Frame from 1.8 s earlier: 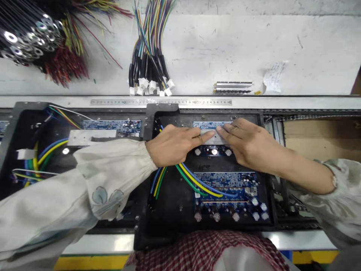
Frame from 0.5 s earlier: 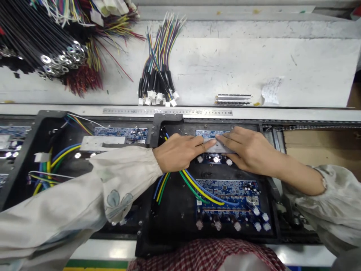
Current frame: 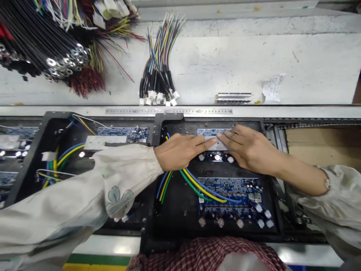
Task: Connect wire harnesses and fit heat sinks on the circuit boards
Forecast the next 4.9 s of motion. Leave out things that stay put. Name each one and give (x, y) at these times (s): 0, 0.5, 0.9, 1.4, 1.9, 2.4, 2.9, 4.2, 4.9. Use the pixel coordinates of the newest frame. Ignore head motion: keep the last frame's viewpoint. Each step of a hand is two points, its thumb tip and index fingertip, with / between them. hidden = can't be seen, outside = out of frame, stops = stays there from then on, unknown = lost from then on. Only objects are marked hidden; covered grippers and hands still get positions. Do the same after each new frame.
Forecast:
aluminium heat sink with amber insulating film: (217, 144) (218, 145) (224, 139) (222, 139) (209, 140) (198, 140) (200, 143) (204, 145) (208, 145)
black tweezers: hidden hidden hidden hidden (261, 168) (245, 160) (276, 157) hidden hidden
left hand: (191, 150)/(215, 141) (192, 149)/(214, 141) (195, 146)/(217, 138) (194, 148)/(220, 139) (184, 146)/(213, 140) (168, 145)/(193, 140) (179, 151)/(182, 149) (196, 151)/(195, 155) (203, 148)/(204, 151)
right hand: (231, 148)/(217, 136) (228, 149)/(216, 137) (295, 157)/(291, 158) (276, 203)/(268, 205) (262, 209)/(252, 203) (248, 169)/(238, 156) (279, 163)/(268, 144) (237, 159)/(239, 166) (235, 156)/(240, 166)

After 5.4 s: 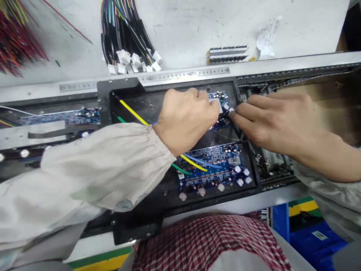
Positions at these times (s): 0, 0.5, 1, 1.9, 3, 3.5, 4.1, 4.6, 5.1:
aluminium heat sink with amber insulating film: (216, 105) hidden hidden hidden (213, 105) (200, 108) (193, 110) stops
black tweezers: hidden hidden hidden hidden (244, 96) (227, 100) (209, 106) (215, 109) (215, 109)
left hand: (210, 109)/(207, 116) (206, 108)/(208, 115) (203, 105)/(204, 111) (201, 104)/(203, 117) (202, 107)/(198, 115) (188, 119)/(187, 118) (176, 113)/(184, 116) (182, 116)/(185, 118) (182, 115)/(183, 119)
right hand: (241, 114)/(247, 128) (234, 122)/(245, 136) (220, 135)/(229, 140) (218, 133)/(228, 141) (232, 107)/(229, 95) (219, 115)/(210, 104) (214, 117)/(207, 106) (216, 119)/(210, 106) (216, 118)/(208, 109)

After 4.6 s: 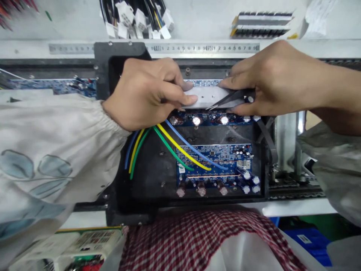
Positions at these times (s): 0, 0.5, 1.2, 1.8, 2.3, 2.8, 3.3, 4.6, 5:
black tweezers: (231, 99) (233, 100) (234, 103) (232, 106) (230, 102) (229, 99) (234, 105) (230, 105) (220, 99)
left hand: (191, 103)/(193, 105) (191, 101)/(191, 107) (191, 100)/(191, 109) (190, 100)/(191, 111) (184, 98)/(192, 106) (180, 101)/(193, 104) (181, 98)/(195, 101) (180, 97)/(193, 101) (180, 94)/(195, 99)
right hand: (230, 112)/(225, 95) (230, 111)/(222, 99) (231, 108)/(224, 103) (224, 110)/(216, 97) (222, 110)/(217, 95) (220, 112)/(210, 86) (227, 109)/(212, 91) (225, 109)/(210, 88) (221, 111)/(207, 85)

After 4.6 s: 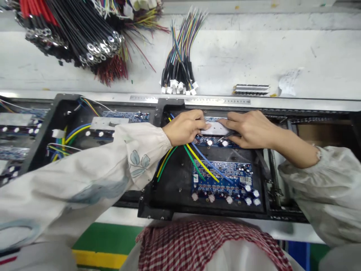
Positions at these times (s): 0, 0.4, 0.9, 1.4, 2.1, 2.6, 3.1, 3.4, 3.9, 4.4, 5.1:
aluminium heat sink with amber insulating film: (215, 129) (213, 126) (213, 127) (211, 127) (229, 118) (298, 99) (289, 98) (299, 71) (291, 77) stops
black tweezers: (232, 133) (220, 129) (226, 128) (224, 127) (244, 120) (342, 77) (328, 75) (314, 62) (323, 67) hidden hidden
aluminium heat sink with transistor row: (252, 90) (252, 90) (252, 90) (252, 90) (252, 90) (252, 90) (252, 90) (252, 90) (252, 90) (252, 90) (257, 78)
left hand: (199, 127)/(207, 129) (200, 126)/(209, 128) (197, 132)/(195, 130) (192, 132)/(197, 132) (192, 133)/(195, 135) stops
right hand: (229, 135)/(218, 122) (226, 137)/(217, 121) (226, 137)/(220, 123) (221, 136)/(218, 126) (231, 130)/(226, 118) (309, 95)/(294, 107) (310, 77)/(301, 90) (302, 64)/(309, 72) (314, 66)/(310, 75) (275, 126)/(271, 119) (269, 78)/(274, 73)

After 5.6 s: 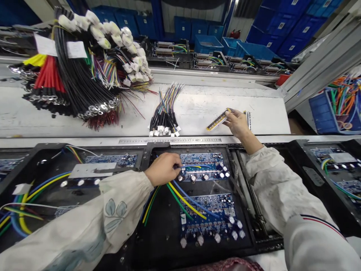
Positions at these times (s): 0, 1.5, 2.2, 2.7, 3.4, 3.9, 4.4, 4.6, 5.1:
aluminium heat sink with transistor row: (219, 120) hidden hidden (222, 129) stops
shiny aluminium heat sink: hidden hidden hidden outside (299, 155) (194, 163) (188, 165) stops

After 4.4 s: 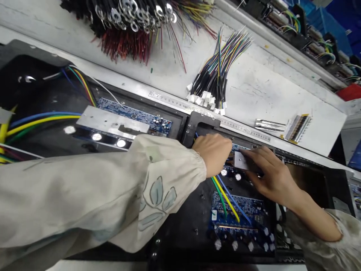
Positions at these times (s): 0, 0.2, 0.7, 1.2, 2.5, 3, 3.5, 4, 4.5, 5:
shiny aluminium heat sink: (240, 160) (240, 161) (242, 161) (241, 161) (248, 162) (242, 161) (241, 163) (245, 162) stops
left hand: (214, 158)/(221, 156) (214, 158)/(223, 156) (212, 158)/(222, 158) (214, 157)/(225, 157) (213, 155)/(232, 154) (212, 157)/(233, 157) stops
right hand: (246, 168)/(239, 151) (246, 169)/(240, 152) (246, 170)/(240, 152) (246, 169)/(239, 151) (270, 175)/(259, 160) (258, 170)/(248, 155) (256, 171)/(246, 155) (277, 183)/(270, 176) (257, 190)/(261, 177) (254, 187)/(259, 176)

